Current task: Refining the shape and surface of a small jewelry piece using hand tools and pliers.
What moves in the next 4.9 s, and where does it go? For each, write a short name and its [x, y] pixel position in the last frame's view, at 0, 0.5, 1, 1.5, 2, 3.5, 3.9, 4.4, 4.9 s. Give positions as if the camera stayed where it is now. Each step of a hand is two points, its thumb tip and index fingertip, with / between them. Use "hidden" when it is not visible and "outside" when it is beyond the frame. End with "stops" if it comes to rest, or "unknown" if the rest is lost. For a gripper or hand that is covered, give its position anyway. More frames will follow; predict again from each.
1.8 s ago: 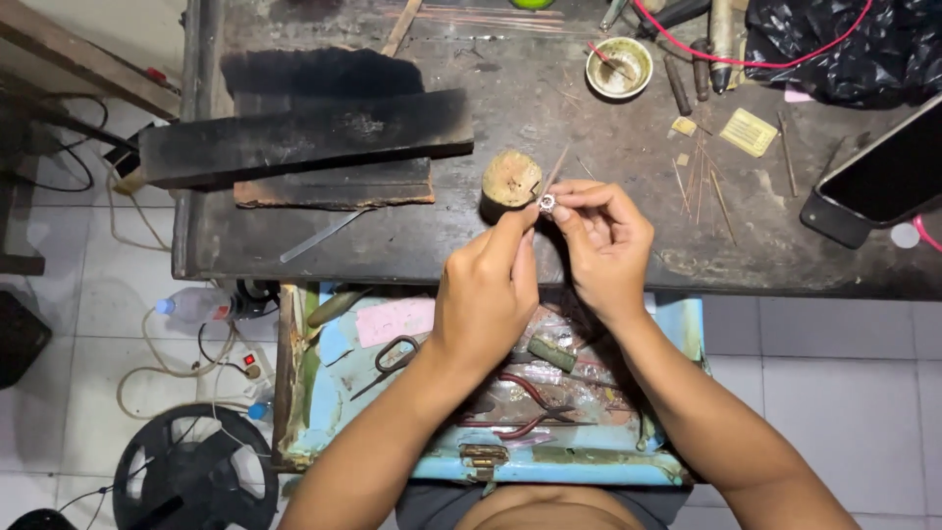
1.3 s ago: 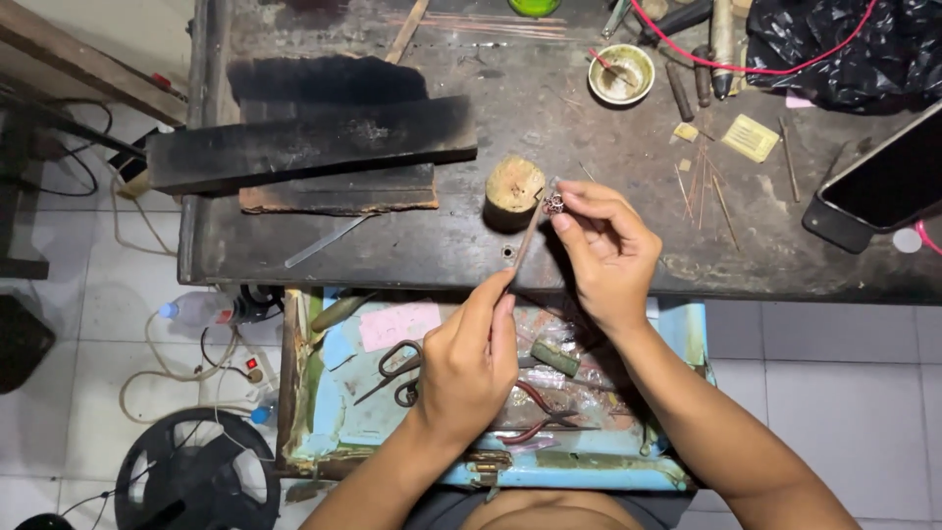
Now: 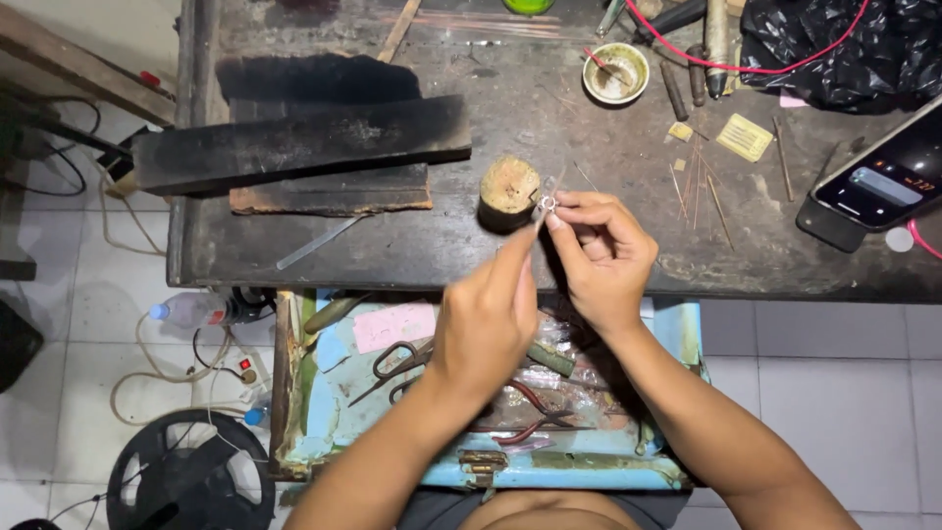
red-handled needle file: [539, 221] [548, 222] [557, 195] [547, 225] [550, 187] [551, 225] [546, 227] [539, 234] [546, 216]
left hand: [522, 252]/[540, 228] [531, 269]/[545, 246] [533, 246]/[548, 223] [526, 275]/[542, 249] [525, 240]/[540, 218] [531, 278]/[541, 249] [527, 287]/[529, 259] [522, 290]/[522, 262] [529, 259]/[540, 234]
right hand: [553, 216]/[562, 214] [556, 215]/[564, 213] [555, 215]/[564, 213] [556, 212]/[565, 211] [550, 212]/[559, 210] [558, 215]/[563, 217] [558, 214]/[564, 183] [551, 218]/[562, 203] [553, 213]/[564, 212]

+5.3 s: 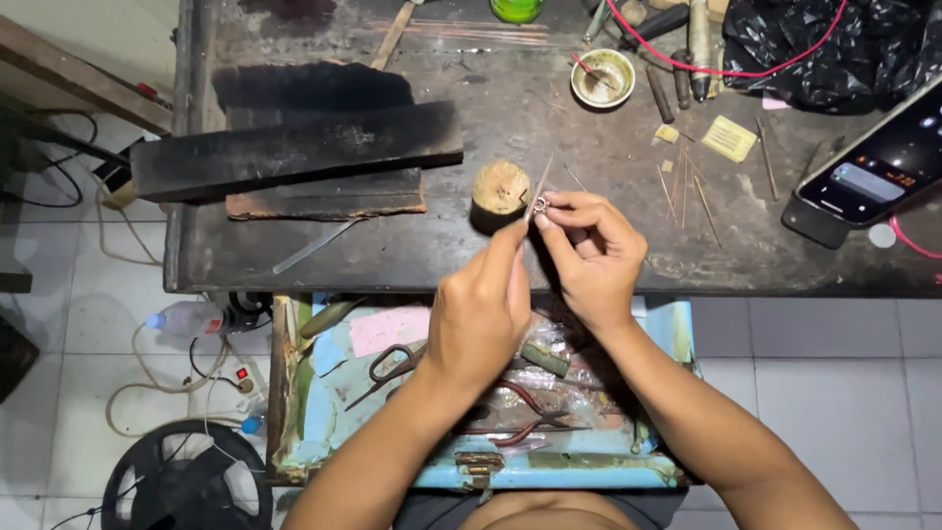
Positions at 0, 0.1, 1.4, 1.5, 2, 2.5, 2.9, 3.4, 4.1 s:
red-handled needle file: [533, 203] [532, 237] [529, 240] [538, 214] [530, 235] [532, 197] [533, 224] [532, 198] [508, 248]
left hand: [515, 259]/[529, 236] [517, 286]/[530, 265] [514, 280]/[527, 260] [519, 259]/[532, 238] [514, 283]/[528, 262] [516, 243]/[530, 226] [519, 277]/[533, 260] [515, 247]/[530, 228] [490, 298]/[499, 268]

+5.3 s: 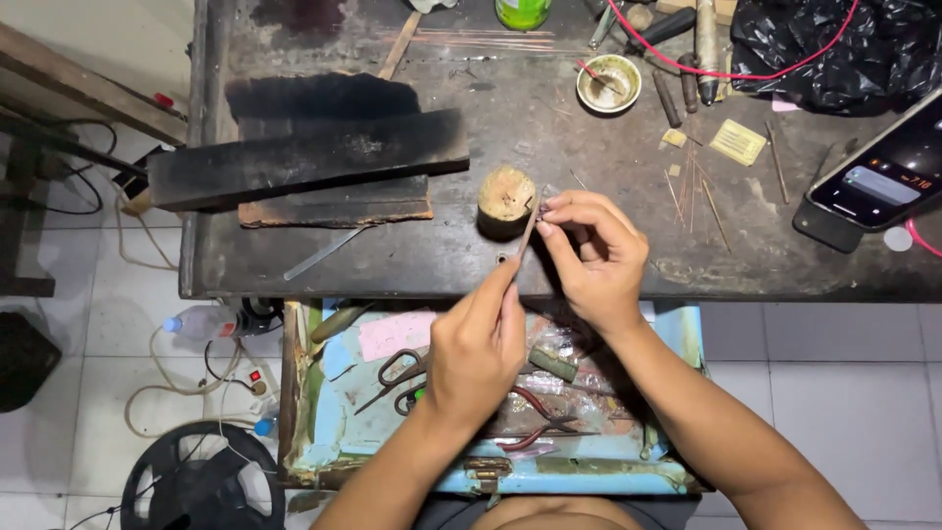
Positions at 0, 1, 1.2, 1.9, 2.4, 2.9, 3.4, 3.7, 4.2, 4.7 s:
small metal jewelry piece: [543, 211] [546, 207] [543, 207] [554, 215] [571, 207] [574, 211] [582, 207] [584, 203] [574, 204] [567, 205]
red-handled needle file: [525, 240] [536, 218] [528, 221] [529, 226] [386, 255] [373, 252] stops
rusty loop-handled metal shears: [408, 375] [408, 375] [408, 375] [408, 375] [408, 375] [408, 375] [408, 375] [408, 375] [398, 396] [409, 419]
left hand: [510, 290]/[521, 262] [523, 266]/[533, 240] [515, 274]/[527, 244] [504, 278]/[512, 244] [370, 279]/[356, 254] [427, 407]/[428, 405] [415, 404]/[414, 398] [372, 391]/[367, 383] [414, 404]/[405, 383] [387, 386]/[384, 377]
right hand: [542, 218]/[550, 218] [545, 214]/[552, 211] [544, 216]/[553, 213] [566, 223]/[583, 197] [582, 212]/[587, 200] [575, 220]/[585, 205] [578, 216]/[599, 201] [584, 211]/[602, 195] [573, 213]/[591, 195] [567, 220]/[586, 192]

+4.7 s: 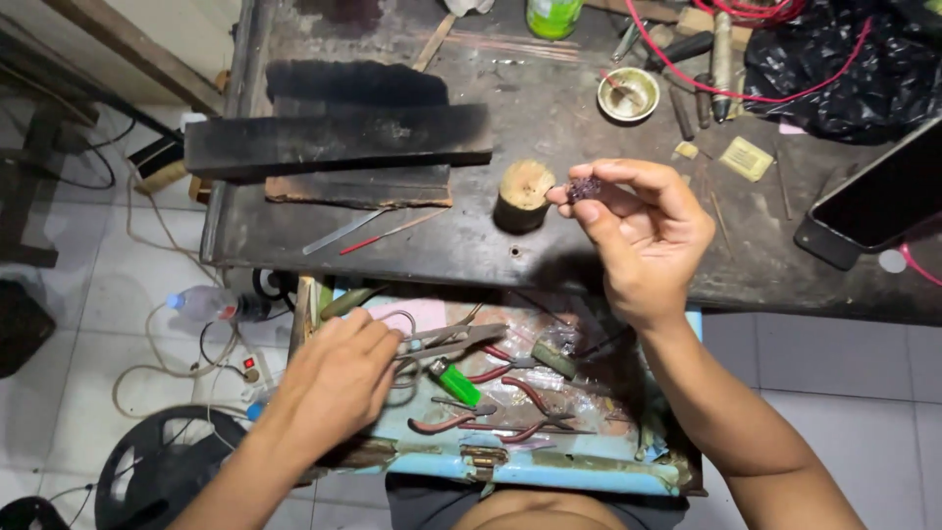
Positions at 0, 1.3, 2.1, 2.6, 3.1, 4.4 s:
small metal jewelry piece: [583, 188] [600, 201] [592, 203] [589, 202] [595, 197] [586, 205]
rusty loop-handled metal shears: [436, 346] [526, 268] [521, 268] [520, 267] [508, 267] [517, 270]
left hand: [393, 362]/[391, 353] [490, 321]/[502, 297] [484, 321]/[502, 291] [479, 321]/[500, 295] stops
right hand: [582, 203]/[601, 178] [591, 219]/[613, 185] [583, 219]/[602, 189] [583, 217]/[601, 189] [586, 221]/[608, 185] [580, 220]/[595, 201]

